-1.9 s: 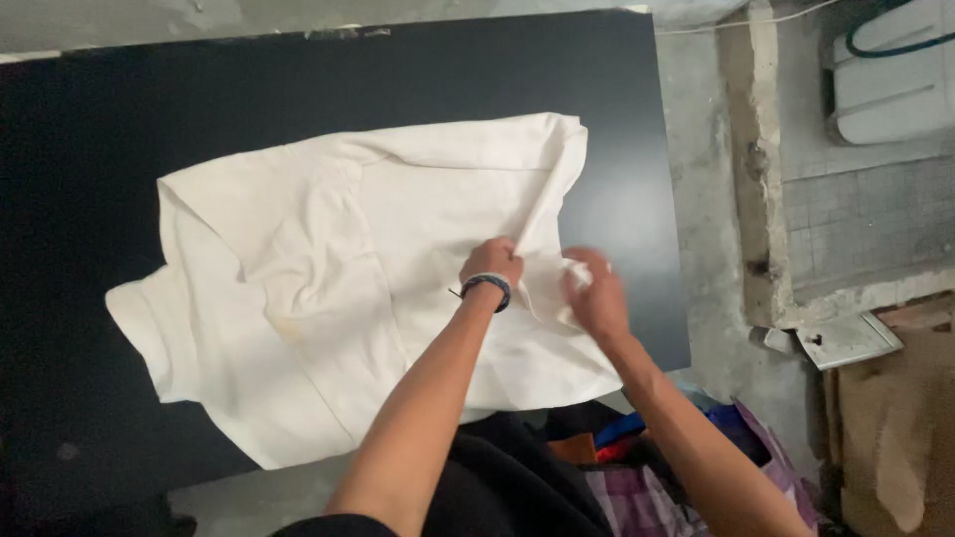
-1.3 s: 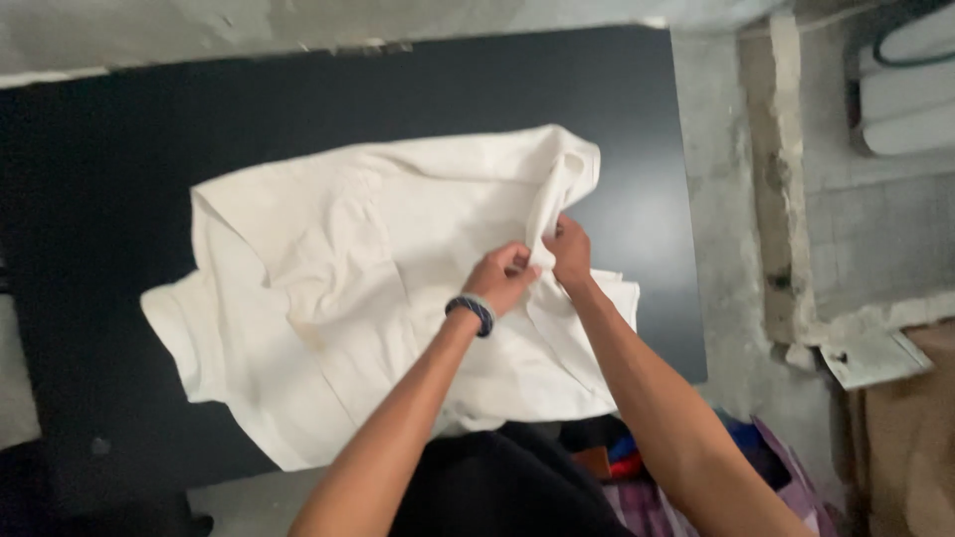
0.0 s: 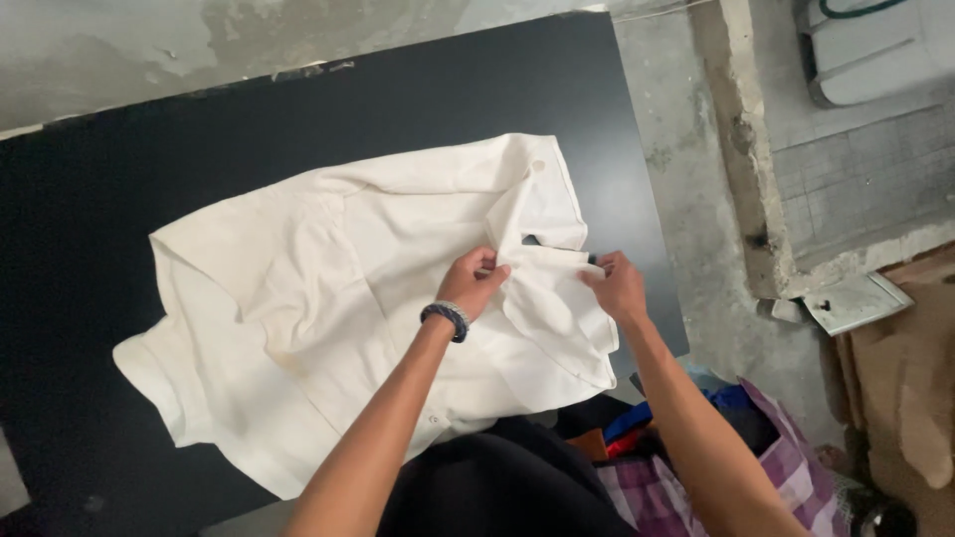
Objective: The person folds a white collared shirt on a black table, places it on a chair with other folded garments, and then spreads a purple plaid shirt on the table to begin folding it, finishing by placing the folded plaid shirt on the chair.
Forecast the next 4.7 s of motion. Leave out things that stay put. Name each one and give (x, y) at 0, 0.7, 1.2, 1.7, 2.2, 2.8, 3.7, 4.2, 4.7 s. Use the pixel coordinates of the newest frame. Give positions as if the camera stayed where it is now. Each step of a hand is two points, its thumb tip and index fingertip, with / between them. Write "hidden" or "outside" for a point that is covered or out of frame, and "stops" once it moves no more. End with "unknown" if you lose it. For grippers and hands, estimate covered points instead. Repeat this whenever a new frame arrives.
white collared shirt: (382, 310) (384, 305) (384, 304) (388, 300) (383, 304) (384, 300) (389, 296) (383, 284) (382, 282)
left hand: (510, 267)/(503, 265) (500, 267)/(493, 265) (498, 270)/(492, 267) (497, 272)/(493, 270) (519, 265)/(511, 262) (371, 267)/(373, 262) (361, 319)/(348, 285) (365, 316)/(341, 272) (366, 315)/(344, 271)
right hand: (580, 274)/(602, 264) (575, 261)/(582, 257) (559, 225)/(586, 232) (593, 200)/(607, 206) (603, 205)/(607, 206) (660, 185)/(660, 181) (550, 75)/(551, 68) (507, 62)/(517, 70) (514, 19)/(517, 22)

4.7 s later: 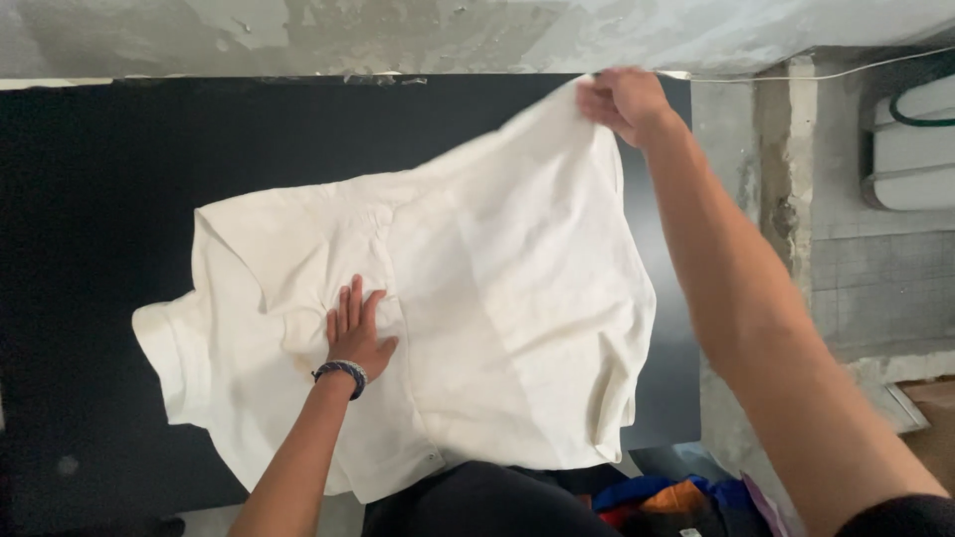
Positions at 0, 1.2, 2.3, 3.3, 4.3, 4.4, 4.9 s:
white collared shirt: (418, 310) (422, 338) (397, 334) (383, 324) (387, 367) (393, 368) (382, 366)
left hand: (394, 340)/(380, 291) (251, 267)/(220, 261) (180, 178)/(186, 178) (195, 339)/(200, 318) (150, 284)/(145, 291) (162, 290)/(155, 299) (199, 319)/(189, 321)
right hand: (600, 80)/(601, 83) (499, 165)/(507, 175) (451, 267)/(472, 230) (556, 140)/(550, 144) (582, 197)/(594, 212) (582, 218)/(604, 242) (560, 242)/(557, 231)

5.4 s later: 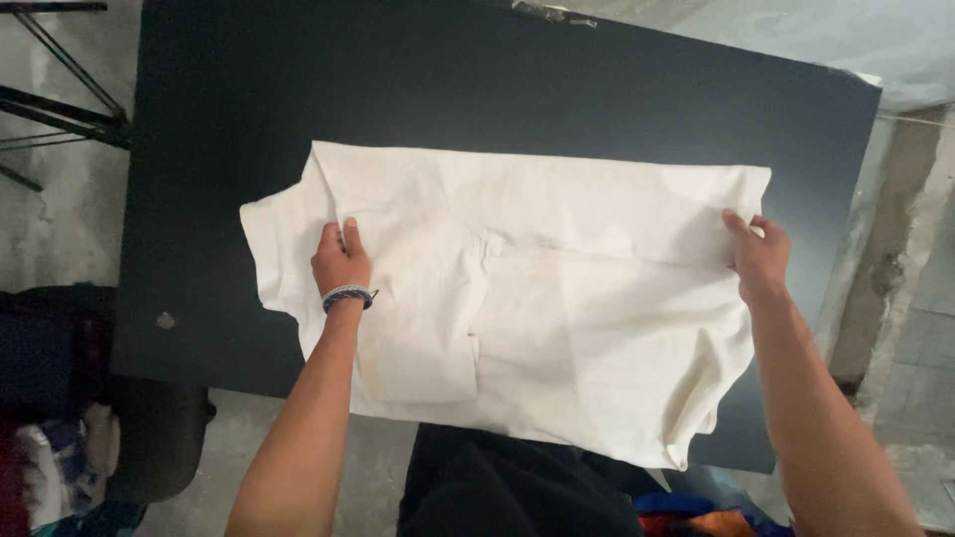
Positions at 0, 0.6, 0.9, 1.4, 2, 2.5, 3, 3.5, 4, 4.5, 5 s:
white collared shirt: (515, 295) (505, 289) (520, 302) (512, 296) (533, 315) (511, 339) (498, 372) (494, 393) (488, 399) (476, 412) (489, 396)
left hand: (350, 219)/(349, 233) (337, 228)/(333, 238) (346, 215)/(338, 228) (471, 234)/(456, 186) (387, 228)/(349, 190) (381, 325)/(366, 285) (415, 358)/(415, 323) (413, 411)/(407, 350) (413, 339)/(429, 325) (421, 417)/(441, 410) (417, 347)/(422, 320)
right hand: (727, 217)/(738, 218) (730, 220)/(743, 227) (737, 216)/(743, 226) (507, 250)/(516, 202) (741, 234)/(787, 208) (434, 383)/(465, 357) (459, 381)/(469, 348) (461, 374)/(470, 360) (458, 376)/(469, 345) (458, 350)/(456, 336) (459, 387)/(479, 355)

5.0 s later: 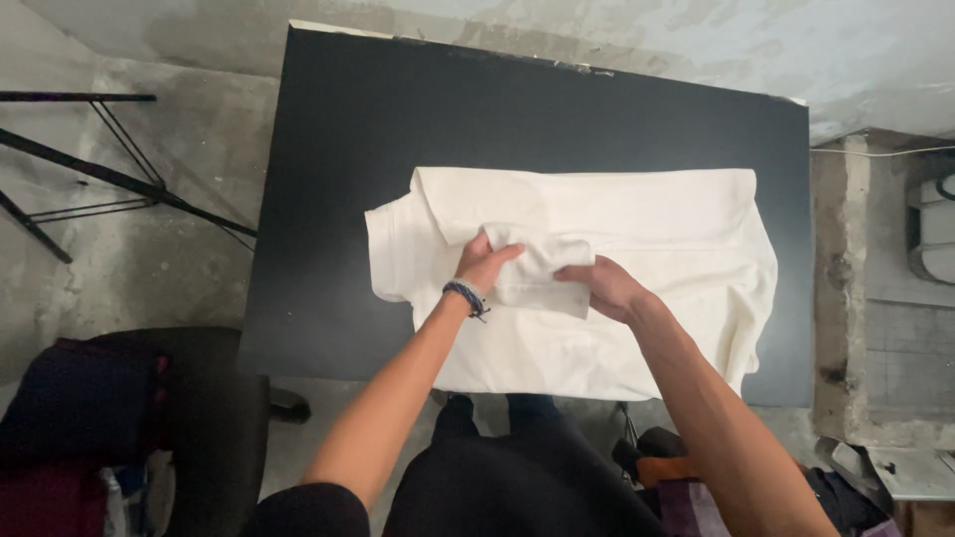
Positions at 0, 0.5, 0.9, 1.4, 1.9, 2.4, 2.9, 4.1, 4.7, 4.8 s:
white collared shirt: (576, 283) (581, 287) (570, 285) (562, 286) (562, 256) (556, 247) (548, 211) (536, 198) (548, 209) (550, 199)
left hand: (519, 246)/(515, 236) (502, 246)/(497, 228) (521, 236)/(510, 202) (473, 247)/(466, 233) (510, 242)/(463, 211) (514, 215)/(466, 183) (516, 161)/(469, 129) (419, 246)/(386, 248) (389, 300)/(380, 309) (395, 303)/(385, 314)
right hand: (557, 269)/(559, 263) (553, 251)/(559, 234) (573, 208)/(577, 212) (641, 223)/(654, 206) (604, 243)/(632, 205) (594, 224)/(623, 192) (596, 183)/(629, 157) (704, 264)/(716, 272) (742, 310)/(746, 314) (730, 313)/(737, 313)

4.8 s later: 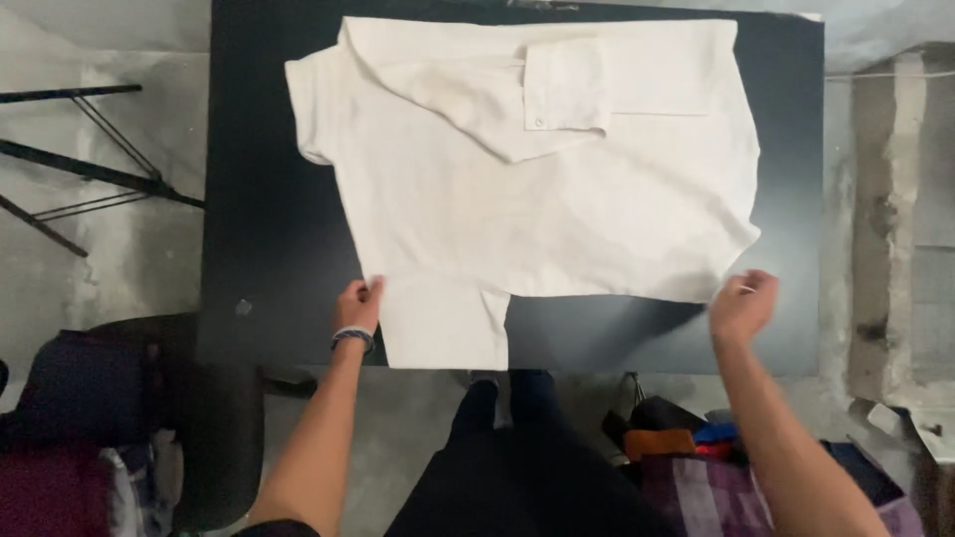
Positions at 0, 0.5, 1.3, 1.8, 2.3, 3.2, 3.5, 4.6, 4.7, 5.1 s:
white collared shirt: (533, 167) (515, 199) (515, 193) (512, 187) (513, 181) (515, 173) (517, 173) (521, 177) (512, 178) (525, 153)
left hand: (381, 281)/(373, 293) (343, 314)/(336, 319) (394, 317)/(394, 320) (408, 264)/(420, 269) (401, 239)/(414, 243) (374, 225)/(366, 232) (381, 223)/(364, 226) (387, 217)/(374, 228) (385, 218)/(372, 233) (382, 173)/(380, 184)
right hand: (728, 277)/(736, 277) (532, 338)/(534, 292) (453, 333)/(455, 328) (446, 303)/(443, 299) (434, 356)/(438, 321) (479, 218)/(473, 194) (538, 265)/(544, 215) (685, 255)/(693, 259) (685, 253)/(690, 260) (720, 217)/(718, 225)

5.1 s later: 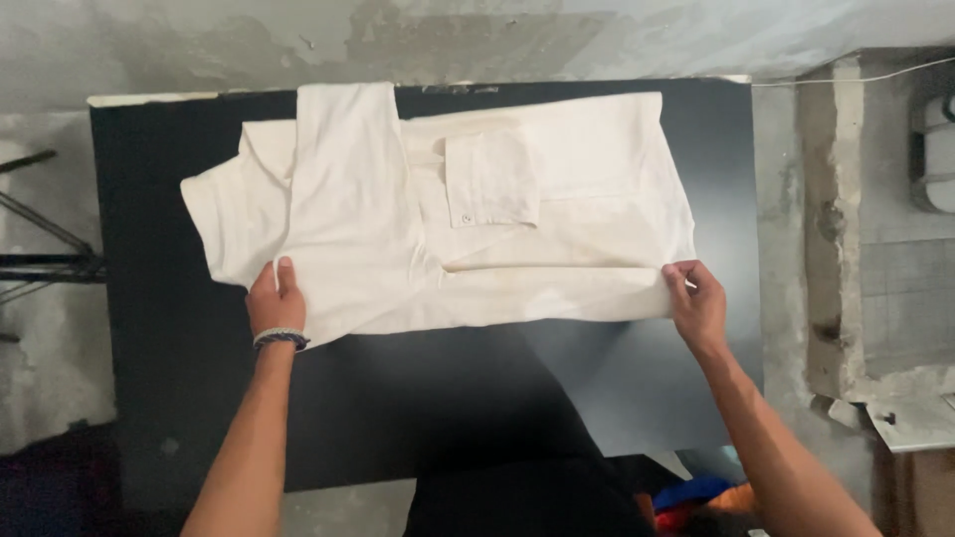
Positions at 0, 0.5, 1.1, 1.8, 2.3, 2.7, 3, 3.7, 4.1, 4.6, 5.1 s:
white collared shirt: (448, 216) (452, 200) (465, 182) (448, 201) (438, 211) (471, 217) (444, 221) (447, 217) (450, 220) (445, 225) (470, 225)
left hand: (285, 259)/(288, 266) (310, 223)/(306, 236) (306, 251)/(298, 264) (272, 257)/(272, 259) (268, 255)/(268, 259) (255, 253)/(265, 253) (364, 241)/(382, 247) (376, 247)/(396, 255) (372, 248)/(392, 255) (374, 259)/(390, 252) (360, 245)/(375, 251)
right hand: (668, 268)/(667, 273) (666, 183)/(681, 192) (716, 168)/(719, 179) (673, 260)/(686, 268) (464, 151)/(471, 138) (383, 81)/(421, 84) (400, 64)/(407, 63) (536, 163)/(527, 164) (475, 221)/(500, 225) (583, 167)/(580, 144) (596, 216)/(597, 209)

